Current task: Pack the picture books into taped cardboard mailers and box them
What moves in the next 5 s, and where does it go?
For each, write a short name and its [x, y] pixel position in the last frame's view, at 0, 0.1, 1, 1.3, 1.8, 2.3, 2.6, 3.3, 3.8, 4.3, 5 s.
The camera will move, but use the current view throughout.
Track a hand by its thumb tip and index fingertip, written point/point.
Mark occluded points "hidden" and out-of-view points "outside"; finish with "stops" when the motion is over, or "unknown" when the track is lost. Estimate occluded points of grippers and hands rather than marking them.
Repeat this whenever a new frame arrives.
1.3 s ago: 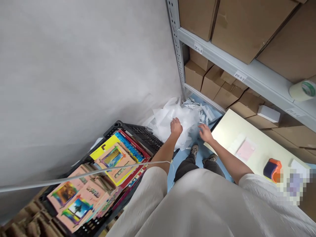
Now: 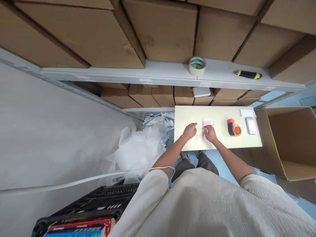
pink picture book in translucent wrap: [208, 125] [208, 129] [203, 128] [197, 129] [195, 127] [183, 116] [181, 116] [184, 116] stops
left hand: [195, 129]/[198, 124] [200, 130]/[203, 127] [195, 127]/[197, 126] [191, 127]/[193, 128] [189, 129]/[189, 125] [181, 127]/[183, 121] [182, 130]/[183, 123] [185, 131]/[187, 125] [202, 134]/[202, 128] [198, 153]/[195, 144] outside
right hand: [206, 131]/[203, 128] [210, 131]/[208, 128] [209, 126]/[208, 125] [204, 130]/[203, 129] [200, 130]/[200, 129] [189, 120]/[188, 118] [187, 119]/[186, 117] [199, 126]/[197, 125] [216, 131]/[213, 130] [201, 144]/[199, 143] outside

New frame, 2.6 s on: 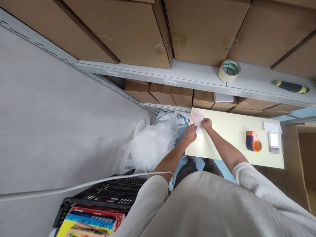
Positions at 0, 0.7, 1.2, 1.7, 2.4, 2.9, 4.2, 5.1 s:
left hand: [196, 133]/[198, 126] [199, 137]/[202, 130] [217, 143]/[218, 136] [211, 164]/[210, 154] outside unknown
right hand: [202, 122]/[202, 120] [214, 133]/[213, 131] [233, 143]/[231, 141] [217, 155]/[213, 154] outside unknown

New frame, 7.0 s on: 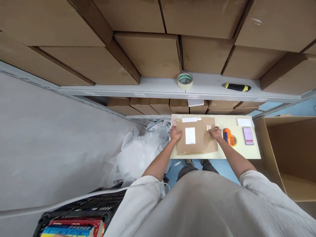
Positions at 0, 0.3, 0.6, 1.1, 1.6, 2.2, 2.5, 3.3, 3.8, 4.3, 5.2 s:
small cardboard box with white labels: [196, 135] [198, 129] [202, 123] [202, 127] [203, 128] [203, 128] [204, 129] [203, 135] stops
orange and blue tape dispenser: [229, 137] [229, 137] [229, 137] [229, 137] [229, 137] [229, 137] [229, 137] [229, 137] [229, 137] [227, 136] [224, 125]
left hand: [182, 132]/[176, 127] [185, 127]/[180, 124] [187, 124]/[185, 119] [187, 126]/[187, 123] [186, 135]/[190, 127] [189, 128]/[188, 118] [190, 130]/[189, 121] [190, 135]/[190, 126] [204, 141]/[207, 135] [207, 141]/[210, 135] [207, 140]/[211, 135]
right hand: [209, 129]/[214, 126] [218, 123]/[217, 123] unknown

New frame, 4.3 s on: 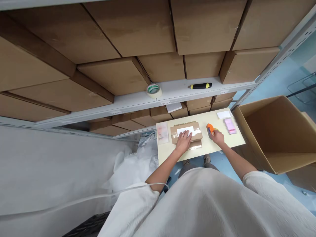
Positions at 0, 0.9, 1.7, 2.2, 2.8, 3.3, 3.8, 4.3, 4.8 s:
orange and blue tape dispenser: [211, 130] [201, 122] [191, 128] [190, 128] [190, 129] [185, 132] [185, 130] stops
left hand: [190, 139]/[192, 133] [190, 138]/[193, 133] [187, 140]/[189, 134] [180, 134]/[182, 130] [184, 129]/[179, 126] [177, 133]/[170, 128] [163, 134]/[156, 131] [167, 136]/[161, 134] [172, 136]/[168, 134]
right hand: [211, 134]/[212, 133] [206, 124]/[204, 124] [197, 134]/[198, 127] [197, 133]/[198, 126] [198, 132]/[197, 126] [196, 133]/[193, 128] [196, 133]/[193, 127] stops

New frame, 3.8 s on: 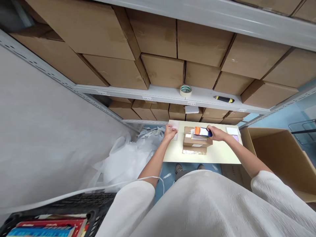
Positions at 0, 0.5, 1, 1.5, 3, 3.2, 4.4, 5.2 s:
orange and blue tape dispenser: [202, 132] [200, 131] [201, 131] [201, 131] [223, 136] [229, 136] [215, 136] [221, 137]
left hand: [177, 130]/[172, 126] [179, 134]/[174, 131] [183, 135]/[180, 132] [184, 135]/[182, 133] [191, 141]/[190, 128] stops
right hand: [210, 138]/[208, 132] [207, 137]/[206, 131] [208, 136]/[206, 131] [208, 137]/[206, 131] [228, 140]/[223, 132] [232, 139]/[227, 133] [219, 137]/[216, 134] [224, 140]/[223, 136]

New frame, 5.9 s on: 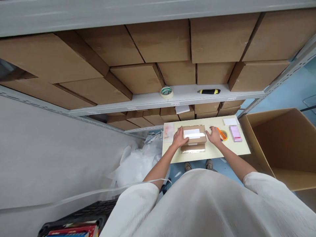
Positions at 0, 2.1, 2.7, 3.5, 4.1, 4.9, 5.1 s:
small cardboard box with white labels: [194, 137] [193, 129] [192, 130] stops
right hand: [207, 132]/[209, 127] [211, 126]/[208, 128] [200, 132]/[196, 132] [201, 141]/[198, 123] stops

